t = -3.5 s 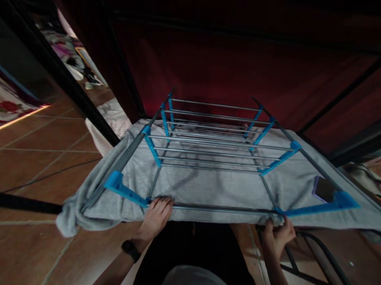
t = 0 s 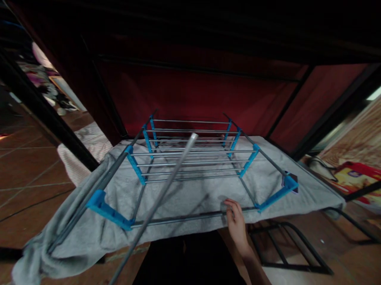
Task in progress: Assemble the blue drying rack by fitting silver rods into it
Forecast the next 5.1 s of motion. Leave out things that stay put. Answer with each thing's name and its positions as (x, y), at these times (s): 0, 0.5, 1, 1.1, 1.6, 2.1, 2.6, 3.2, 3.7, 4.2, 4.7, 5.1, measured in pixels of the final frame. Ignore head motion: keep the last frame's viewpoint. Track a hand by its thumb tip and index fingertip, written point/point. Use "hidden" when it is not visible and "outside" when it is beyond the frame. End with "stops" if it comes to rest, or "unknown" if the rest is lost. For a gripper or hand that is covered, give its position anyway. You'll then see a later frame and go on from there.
silver metal rod: hidden (196, 225) (202, 205) (203, 203) (201, 200) (200, 199) (200, 197) (199, 199) (199, 199) (198, 198) (196, 198) (193, 202)
right hand: (229, 210)/(224, 205) (234, 207)/(232, 199) (240, 191)/(243, 192) (241, 192)/(243, 192) (239, 193)/(241, 192) (237, 192)/(239, 190) unknown

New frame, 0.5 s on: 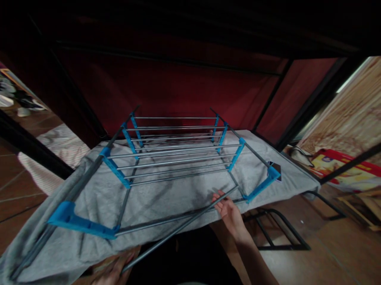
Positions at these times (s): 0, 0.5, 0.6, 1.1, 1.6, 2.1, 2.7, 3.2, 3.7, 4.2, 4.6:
silver metal rod: (186, 224) (192, 203) (193, 201) (191, 198) (190, 197) (189, 196) (190, 197) (190, 197) (188, 196) (186, 197) (182, 201)
right hand: (223, 202)/(221, 194) (229, 186)/(232, 186) (230, 186)/(232, 186) (228, 187)/(230, 186) (226, 186)/(228, 185) unknown

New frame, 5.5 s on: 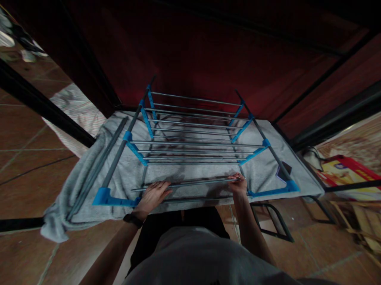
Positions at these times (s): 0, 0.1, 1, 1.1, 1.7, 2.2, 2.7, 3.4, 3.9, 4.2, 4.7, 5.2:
silver metal rod: (189, 184) (188, 184) (192, 188) (193, 188) (195, 186) (195, 183) (195, 184) (200, 184) (202, 184) (202, 184) (202, 184) (197, 183)
right hand: (236, 175)/(239, 175) (240, 175)/(240, 176) (244, 177)/(241, 182) (241, 177)/(240, 183) (235, 178)/(237, 181) (236, 178)/(238, 181) (236, 178)/(238, 180) (240, 181)/(242, 182) (240, 181)/(242, 182) (240, 181)/(242, 181) stops

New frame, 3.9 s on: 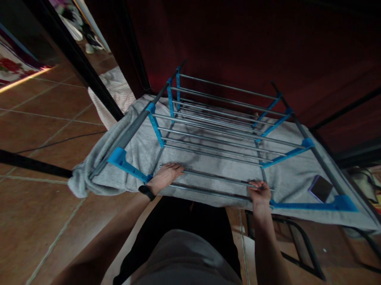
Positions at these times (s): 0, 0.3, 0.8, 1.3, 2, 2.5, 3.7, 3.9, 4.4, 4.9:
silver metal rod: (215, 177) (216, 177) (216, 177) (211, 175) (209, 173) (207, 171) stops
left hand: (183, 174)/(183, 173) (183, 174)/(184, 172) (184, 174)/(182, 173) (183, 172)/(182, 171) (181, 170)/(180, 168) (181, 171)/(179, 169) (181, 170)/(180, 168) stops
right hand: (261, 185)/(264, 186) (261, 184)/(263, 185) (261, 183)/(263, 186) (260, 181)/(262, 183) (258, 176)/(261, 179) (254, 174)/(257, 175) (253, 173)/(255, 173) stops

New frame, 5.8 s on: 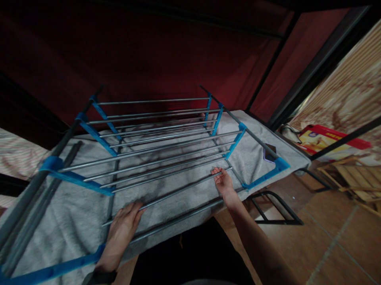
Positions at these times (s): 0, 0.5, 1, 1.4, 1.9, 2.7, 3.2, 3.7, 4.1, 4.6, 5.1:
silver metal rod: (175, 192) (176, 192) (176, 191) (177, 192) (178, 193) (184, 197) (187, 204) (190, 205) (190, 206) (185, 199) (180, 196)
left hand: (144, 211)/(143, 207) (146, 211)/(145, 205) (145, 210)/(145, 207) (141, 210)/(142, 207) (142, 209)/(144, 206) (145, 215)/(144, 212) (146, 224)/(145, 219) (147, 227)/(145, 223) (146, 227)/(145, 226) (142, 220)/(142, 219) (148, 211)/(148, 209)
right hand: (220, 170)/(221, 169) (220, 170)/(221, 169) (222, 170)/(222, 170) (222, 171)/(222, 170) (221, 172)/(224, 173) (235, 177)/(234, 176) (238, 180)/(240, 179) (241, 182)/(242, 181) (240, 181)/(242, 181) (235, 173)/(236, 173) (217, 171)/(220, 173)

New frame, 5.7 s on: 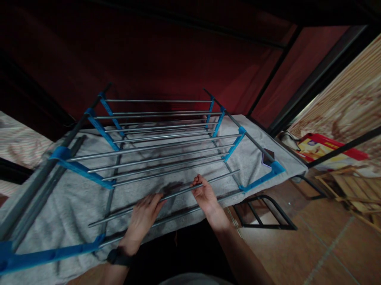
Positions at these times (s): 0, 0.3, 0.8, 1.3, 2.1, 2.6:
silver metal rod: (173, 195) (170, 197) (188, 193) (185, 195) (182, 197) (185, 195)
left hand: (164, 203)/(163, 199) (170, 203)/(170, 199) (151, 207)/(152, 202) (136, 212)/(139, 206) (142, 213)/(144, 208) (149, 211)/(150, 206)
right hand: (198, 176)/(200, 178) (196, 180)/(199, 181) (219, 180)/(221, 179) (228, 181)/(228, 178) (225, 182)/(226, 179) (223, 183)/(223, 180)

